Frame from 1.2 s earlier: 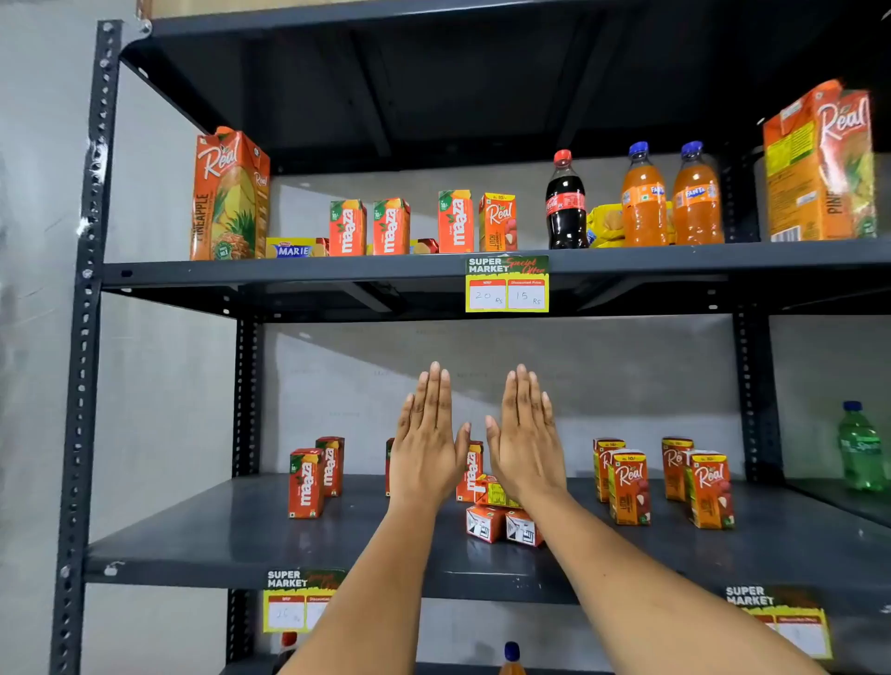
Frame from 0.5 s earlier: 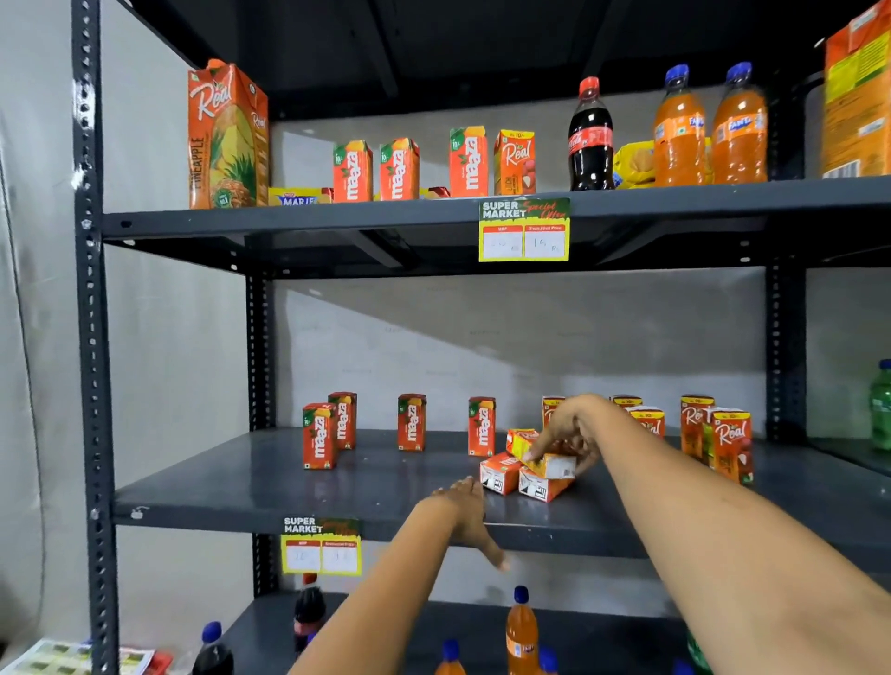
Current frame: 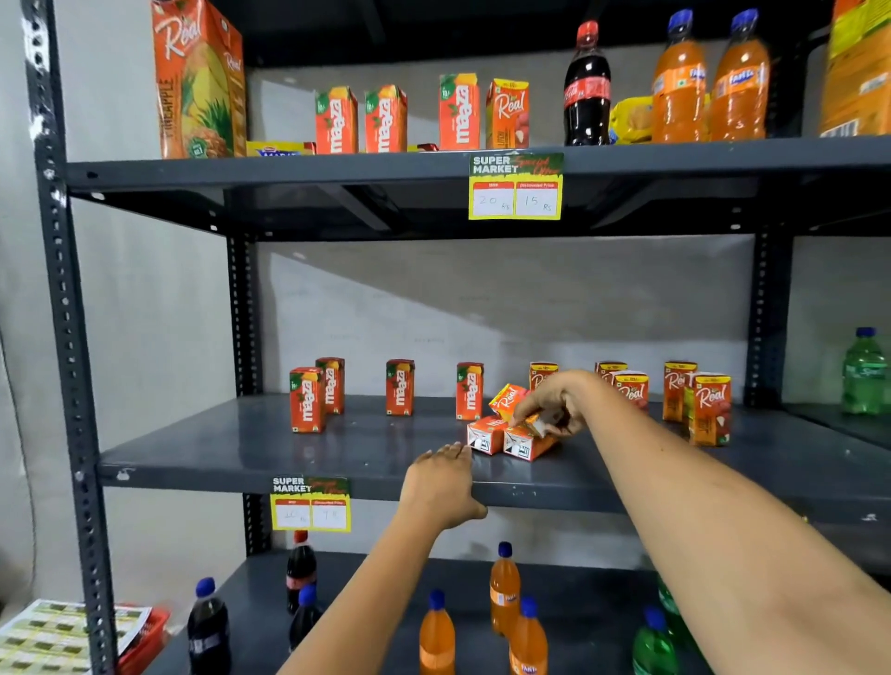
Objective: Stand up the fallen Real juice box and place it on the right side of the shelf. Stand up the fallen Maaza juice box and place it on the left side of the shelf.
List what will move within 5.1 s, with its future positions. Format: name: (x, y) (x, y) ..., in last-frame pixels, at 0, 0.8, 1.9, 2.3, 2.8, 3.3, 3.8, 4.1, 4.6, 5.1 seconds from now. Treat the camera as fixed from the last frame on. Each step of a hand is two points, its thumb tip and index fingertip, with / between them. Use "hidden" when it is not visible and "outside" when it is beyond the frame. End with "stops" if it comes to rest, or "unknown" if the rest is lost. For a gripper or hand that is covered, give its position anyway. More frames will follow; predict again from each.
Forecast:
small Real juice box: (518, 408) (538, 384) (556, 405) (547, 398) stops
small red Maaza juice box: (529, 441) (529, 441) (529, 441) (510, 435) (503, 428) (498, 370) (486, 371) (409, 378) (382, 401) (383, 400)
left hand: (487, 502)/(470, 447) (486, 499)/(472, 441) (476, 497)/(464, 436) (474, 498)/(464, 438) (474, 497)/(463, 434) (474, 496)/(458, 434) (448, 501)/(441, 431) (408, 496)/(399, 437) (412, 498)/(400, 440) (474, 498)/(439, 437)
right hand: (510, 430)/(529, 423) (556, 392)/(526, 386) (566, 419)/(570, 416) (491, 415)/(528, 426) (510, 417)/(520, 426) (520, 384)/(515, 382) (511, 386)/(504, 381) (420, 399)/(423, 387) (394, 416)/(402, 403) (459, 427)/(488, 418)

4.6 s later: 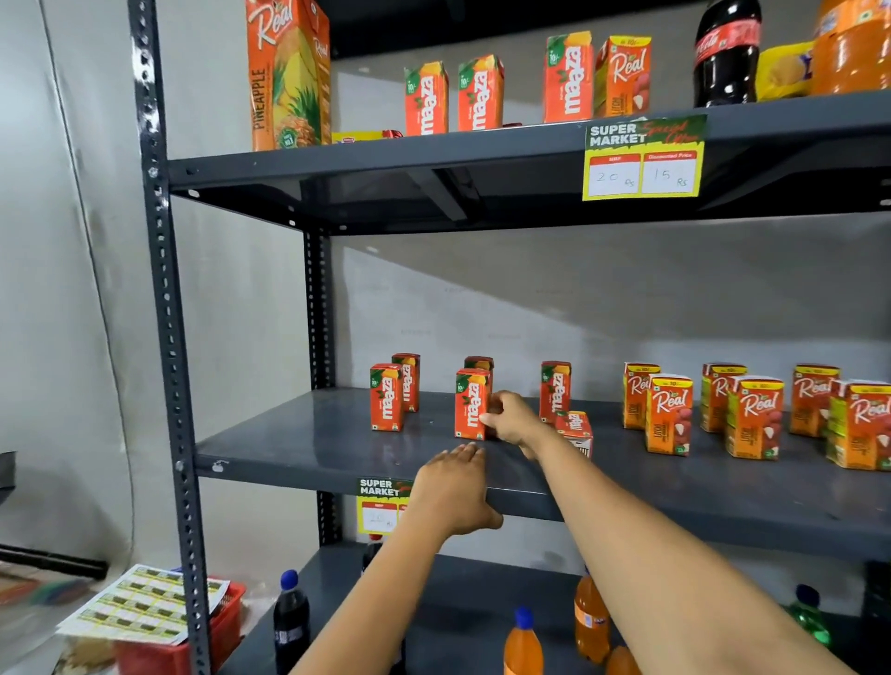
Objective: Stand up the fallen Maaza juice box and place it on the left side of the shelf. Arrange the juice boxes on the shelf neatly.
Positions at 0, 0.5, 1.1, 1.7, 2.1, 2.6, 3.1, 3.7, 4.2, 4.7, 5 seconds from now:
small red Maaza juice box: (574, 433) (572, 444) (566, 434) (569, 387) (562, 373) (552, 405) stops
left hand: (503, 510)/(486, 445) (577, 517)/(528, 443) (545, 508)/(532, 455) (542, 523)/(526, 493) (545, 522)/(527, 484) (566, 514)/(535, 453) (505, 438)/(439, 418) (487, 429)/(442, 420) (480, 427)/(447, 421) (481, 427)/(446, 421) (498, 440)/(454, 424)
right hand: (477, 418)/(484, 404) (553, 434)/(581, 424) (570, 422)/(579, 433) (586, 404)/(585, 388) (576, 387)/(572, 369) (567, 417)/(566, 403) (533, 443)/(580, 426) (530, 437)/(577, 426) (535, 435)/(576, 429) (535, 435)/(577, 430) (536, 443)/(579, 433)

